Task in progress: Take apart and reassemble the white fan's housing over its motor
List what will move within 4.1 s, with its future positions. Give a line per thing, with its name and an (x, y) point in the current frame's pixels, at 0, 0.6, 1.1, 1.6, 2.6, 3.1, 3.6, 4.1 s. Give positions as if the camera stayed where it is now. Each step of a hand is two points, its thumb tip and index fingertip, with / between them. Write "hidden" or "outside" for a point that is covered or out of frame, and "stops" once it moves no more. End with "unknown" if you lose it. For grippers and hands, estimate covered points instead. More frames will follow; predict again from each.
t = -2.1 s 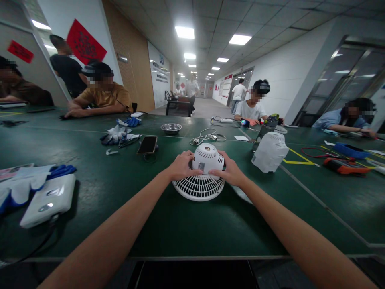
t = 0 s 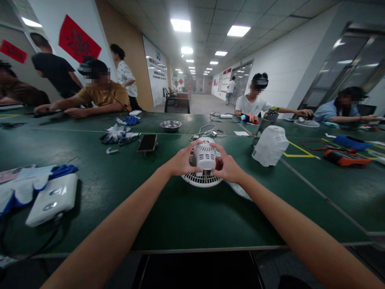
white round fan grille with motor: (202, 177) (203, 177) (203, 176) (206, 178) (202, 161) (202, 158) (200, 155) (203, 159)
small white vented motor cover: (205, 154) (206, 156) (206, 156) (209, 158) (219, 146) (217, 142) (227, 144) (234, 146)
left hand: (201, 171)/(203, 142) (202, 174)/(202, 143) (204, 174)/(203, 142) (206, 176)/(205, 140) (178, 141)/(182, 153) (188, 146)/(189, 150) (190, 151)/(187, 153) (193, 155)/(188, 155)
right hand: (212, 172)/(209, 145) (212, 173)/(209, 146) (211, 167)/(208, 145) (209, 159)/(210, 141) (216, 158)/(226, 140) (219, 153)/(215, 150) (217, 153)/(209, 159) (231, 154)/(239, 142)

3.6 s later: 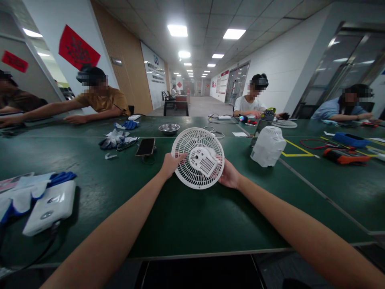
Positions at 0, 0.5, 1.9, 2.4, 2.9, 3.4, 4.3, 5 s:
small white vented motor cover: (225, 147) (232, 148) hidden hidden hidden hidden (228, 156) (228, 156)
large white plastic fan housing: (268, 146) (268, 146) (252, 136) (265, 132) (263, 139) (266, 136) (260, 142) (258, 142)
right hand: (215, 155)/(207, 162) (229, 156)/(237, 144) (244, 146)/(260, 141) (254, 143)/(272, 139) (257, 145)/(276, 138) (263, 140)/(285, 131) (247, 144)/(260, 135) (251, 146)/(264, 134)

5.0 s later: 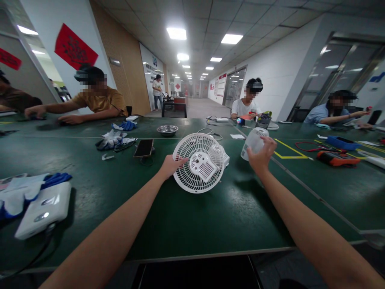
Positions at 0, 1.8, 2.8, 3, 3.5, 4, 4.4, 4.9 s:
white round fan grille with motor: (199, 163) (194, 171) (195, 175) (195, 175) (195, 178) stops
small white vented motor cover: (226, 160) (226, 160) (223, 154) (223, 149) (201, 157) stops
right hand: (248, 147)/(260, 136) (210, 168)/(208, 156) (224, 161)/(230, 147) (230, 149)/(224, 151) (208, 170)/(210, 148) stops

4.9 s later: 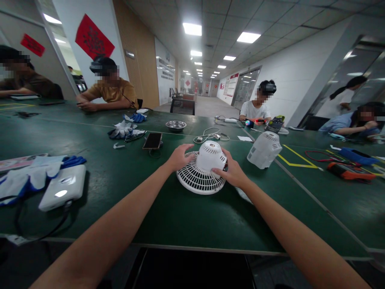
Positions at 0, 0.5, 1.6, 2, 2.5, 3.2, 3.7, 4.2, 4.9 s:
white round fan grille with motor: (200, 177) (200, 182) (204, 179) (206, 180) (205, 180) (205, 170) (208, 157) (208, 160) (205, 161)
small white vented motor cover: (211, 157) (211, 158) (210, 159) (210, 157) (210, 159) (216, 153) (224, 144) (234, 150) (244, 157)
left hand: (195, 156)/(195, 147) (206, 171)/(202, 157) (202, 168)/(205, 146) (206, 175)/(206, 141) (206, 175)/(207, 144) (192, 151)/(191, 155) (182, 140)/(188, 148) (198, 155)/(195, 156) (196, 156)/(194, 156)
right hand: (213, 169)/(219, 148) (213, 171)/(217, 151) (215, 170)/(219, 147) (216, 173)/(217, 148) (218, 175)/(216, 149) (220, 167)/(226, 145) (224, 156)/(222, 152) (225, 157)/(225, 151) (264, 155)/(285, 148)

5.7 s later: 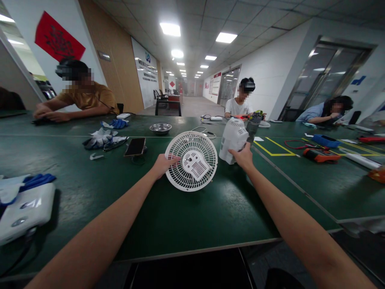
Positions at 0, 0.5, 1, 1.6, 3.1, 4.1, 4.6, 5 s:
white round fan grille with motor: (191, 161) (190, 161) (191, 161) (191, 161) (192, 161) (192, 155) (192, 156) (183, 169)
small white vented motor cover: hidden hidden hidden (225, 138) hidden (202, 151) stops
large white plastic fan housing: (235, 138) (247, 140) (250, 141) (246, 146) stops
left hand: (181, 158)/(179, 158) (181, 158)/(179, 158) (180, 158)/(179, 158) (181, 157)/(179, 158) (182, 158)/(179, 159) (163, 143)/(179, 152) (161, 142)/(178, 149) (167, 146)/(176, 147)
right hand: (230, 149)/(242, 143) (243, 147)/(257, 141) (250, 140)/(264, 135) (227, 150)/(237, 138) (217, 164)/(216, 170) (208, 155)/(206, 155) (208, 157)/(214, 153) (198, 171)/(205, 157)

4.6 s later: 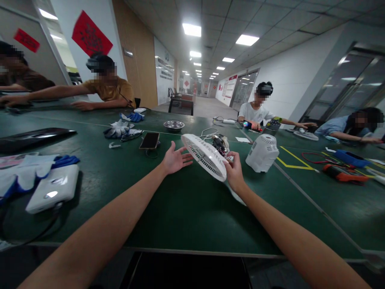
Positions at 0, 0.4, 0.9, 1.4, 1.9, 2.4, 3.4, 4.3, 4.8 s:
white round fan grille with motor: (205, 157) (195, 168) (195, 172) (198, 173) (199, 173) (199, 173) (200, 174) (199, 182) (199, 184)
small white vented motor cover: (226, 153) (226, 153) (226, 153) (226, 153) (226, 153) (222, 155) (222, 152) (205, 161) (202, 163)
left hand: (176, 139)/(191, 148) (181, 144)/(188, 146) (188, 152)/(193, 153) (188, 154)/(190, 152) (189, 154)/(189, 154) (189, 154)/(190, 154) (195, 167)/(202, 150) (200, 173)/(202, 155) (203, 173)/(200, 159)
right hand: (221, 160)/(227, 156) (209, 173)/(218, 159) (210, 175)/(215, 158) (218, 165)/(216, 163) (231, 160)/(229, 160) (220, 162)/(228, 147) (231, 152)/(225, 151) (213, 171)/(218, 147) (211, 171)/(217, 150)

